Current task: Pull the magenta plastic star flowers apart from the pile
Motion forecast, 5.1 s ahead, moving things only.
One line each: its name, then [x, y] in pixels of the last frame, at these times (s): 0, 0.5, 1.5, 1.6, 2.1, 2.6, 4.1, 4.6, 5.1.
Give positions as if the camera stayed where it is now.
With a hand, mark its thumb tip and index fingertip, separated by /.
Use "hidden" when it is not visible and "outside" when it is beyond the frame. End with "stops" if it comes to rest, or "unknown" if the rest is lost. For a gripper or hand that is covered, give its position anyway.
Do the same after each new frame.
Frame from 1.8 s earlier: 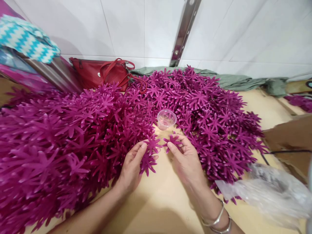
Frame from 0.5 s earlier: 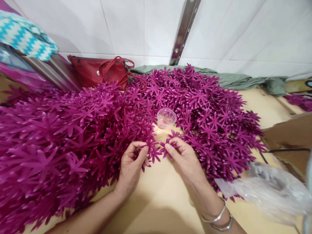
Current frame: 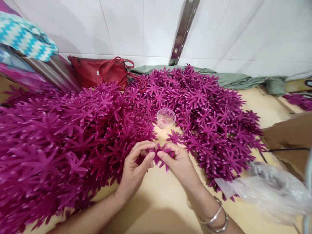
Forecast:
magenta plastic star flower: [162, 156] [156, 154] [156, 154] [156, 154] [156, 169] [156, 185] [150, 174] [148, 171] [152, 175]
left hand: [153, 152]/[155, 147] [143, 145]/[142, 149] [144, 148]/[141, 149] [144, 149]/[137, 147] [155, 158]/[159, 148] [166, 163]/[167, 158] [155, 144]/[158, 143] [151, 145]/[153, 137] [157, 147]/[155, 145]
right hand: [157, 150]/[159, 156] [164, 143]/[165, 148] [166, 142]/[166, 141] [165, 142]/[165, 144] [165, 143]/[164, 146] [174, 140]/[169, 135] [159, 121]/[158, 119] [151, 167]/[147, 152] [159, 147]/[156, 149]

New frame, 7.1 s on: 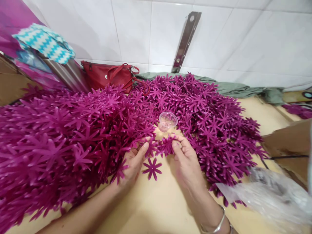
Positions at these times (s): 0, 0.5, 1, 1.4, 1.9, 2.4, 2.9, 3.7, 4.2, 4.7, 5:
magenta plastic star flower: [119, 172] [121, 180] [130, 192] [113, 181] [103, 128] [99, 134] [104, 133] [92, 134] [98, 140] [99, 147] [90, 140]
small stack of magenta star flowers: [168, 144] [173, 146] [177, 144] [179, 140] [178, 99] [162, 105] [159, 109] [140, 116] [146, 113] [141, 117] [127, 109]
left hand: [149, 143]/[148, 138] [151, 147]/[147, 138] [154, 168]/[154, 165] [144, 131]/[143, 128] [130, 99]/[125, 112] [126, 102]/[128, 108] [118, 105]/[114, 94] [129, 107]/[130, 110] [124, 109]/[113, 95] [140, 119]/[138, 114] [127, 111]/[124, 110]
right hand: [172, 140]/[171, 137] [171, 140]/[172, 139] [175, 137]/[172, 134] [177, 134]/[173, 126] [172, 87]/[167, 87] [156, 96]/[157, 107] [153, 98]/[158, 111] [135, 119]/[144, 121] [144, 111]/[146, 114] [146, 106]/[147, 118] [149, 106]/[149, 116]

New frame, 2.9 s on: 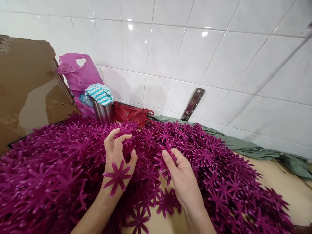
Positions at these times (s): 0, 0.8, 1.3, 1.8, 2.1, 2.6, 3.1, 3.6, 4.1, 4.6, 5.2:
magenta plastic star flower: [117, 177] [111, 177] [112, 182] [113, 188] [107, 180] [115, 190] [107, 184] [109, 187] [108, 186] [106, 186] [107, 189]
small stack of magenta star flowers: [167, 162] [150, 164] [155, 163] [150, 164] [140, 154] [146, 162] [139, 156] [141, 161] [142, 159] [141, 162] [145, 159]
left hand: [132, 147]/[132, 138] [141, 152]/[141, 154] [136, 153]/[132, 138] [148, 166]/[147, 160] [139, 156]/[136, 152] [147, 168]/[146, 163] [136, 157]/[132, 149] [142, 163]/[136, 157] [139, 159]/[137, 153] [137, 158]/[133, 158] [138, 158]/[136, 158]
right hand: [163, 150]/[165, 162] [144, 164]/[151, 168] [153, 160]/[154, 162] [156, 155]/[155, 167] [158, 156]/[157, 164] [150, 160]/[150, 160] [154, 163]/[153, 160] [144, 165]/[143, 164] [164, 154]/[165, 156] [152, 160]/[151, 150] [161, 154]/[161, 155]

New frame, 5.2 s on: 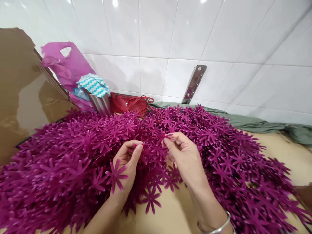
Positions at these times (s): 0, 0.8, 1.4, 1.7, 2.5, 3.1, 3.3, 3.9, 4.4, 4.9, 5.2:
small stack of magenta star flowers: hidden hidden hidden hidden [175, 185] [170, 179] [162, 172] [144, 156] [153, 169] [167, 185] [183, 198]
left hand: [142, 144]/[140, 144] [142, 108]/[149, 106] [167, 48]/[196, 38] [154, 67]/[189, 56] [161, 171]/[168, 175] [163, 183]/[164, 175] [152, 169]/[152, 170] [132, 162]/[131, 156] [145, 174]/[144, 164] [158, 184]/[159, 177] [180, 194]/[183, 196]
right hand: [165, 138]/[164, 139] [148, 146]/[138, 152] [139, 216]/[137, 187] [147, 218]/[141, 206] [181, 180]/[178, 183] [169, 175]/[168, 174] [175, 174]/[168, 169] [140, 162]/[133, 154] [140, 178]/[131, 171] [177, 161]/[172, 158] [168, 157]/[171, 159]

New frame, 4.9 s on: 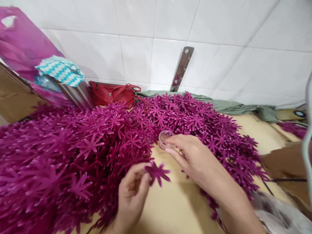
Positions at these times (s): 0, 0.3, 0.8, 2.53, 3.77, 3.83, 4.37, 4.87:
small stack of magenta star flowers: [157, 173] [173, 182] [152, 159] [160, 184] [147, 173] [141, 169] [141, 170] [135, 167]
magenta plastic star flower: hidden hidden hidden hidden [163, 169] [162, 167] [160, 166] [158, 223]
left hand: [149, 174]/[149, 167] [170, 179]/[173, 180] [152, 158]/[150, 156] [165, 177]/[160, 178] [142, 174]/[145, 171] [137, 171]/[139, 169] [134, 172]/[135, 169] [127, 170]/[128, 166]
right hand: [166, 149]/[162, 147] [158, 146]/[161, 148] [162, 144]/[163, 145] unknown

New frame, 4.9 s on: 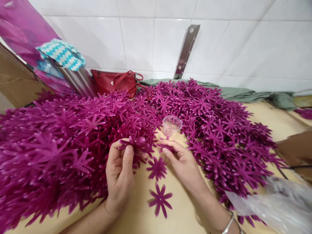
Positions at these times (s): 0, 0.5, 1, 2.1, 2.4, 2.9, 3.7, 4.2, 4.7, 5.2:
small stack of magenta star flowers: [136, 144] [139, 145] [141, 147] [157, 154] [168, 147] [165, 147] [163, 149] [162, 151] [171, 141] [168, 144]
magenta plastic star flower: [162, 146] [158, 166] [159, 157] hidden hidden hidden hidden hidden hidden hidden
left hand: [128, 145]/[130, 144] [133, 147]/[134, 146] [137, 149]/[137, 149] [157, 155]/[157, 157] [159, 151]/[160, 139] [153, 122]/[156, 118] unknown
right hand: [163, 146]/[158, 141] [156, 165]/[157, 158] [158, 157]/[162, 154] [158, 156]/[160, 150] [167, 144]/[167, 140] [165, 145]/[166, 146] [162, 146]/[162, 138] [160, 150]/[158, 152] [169, 143]/[167, 138] [165, 145]/[164, 148]

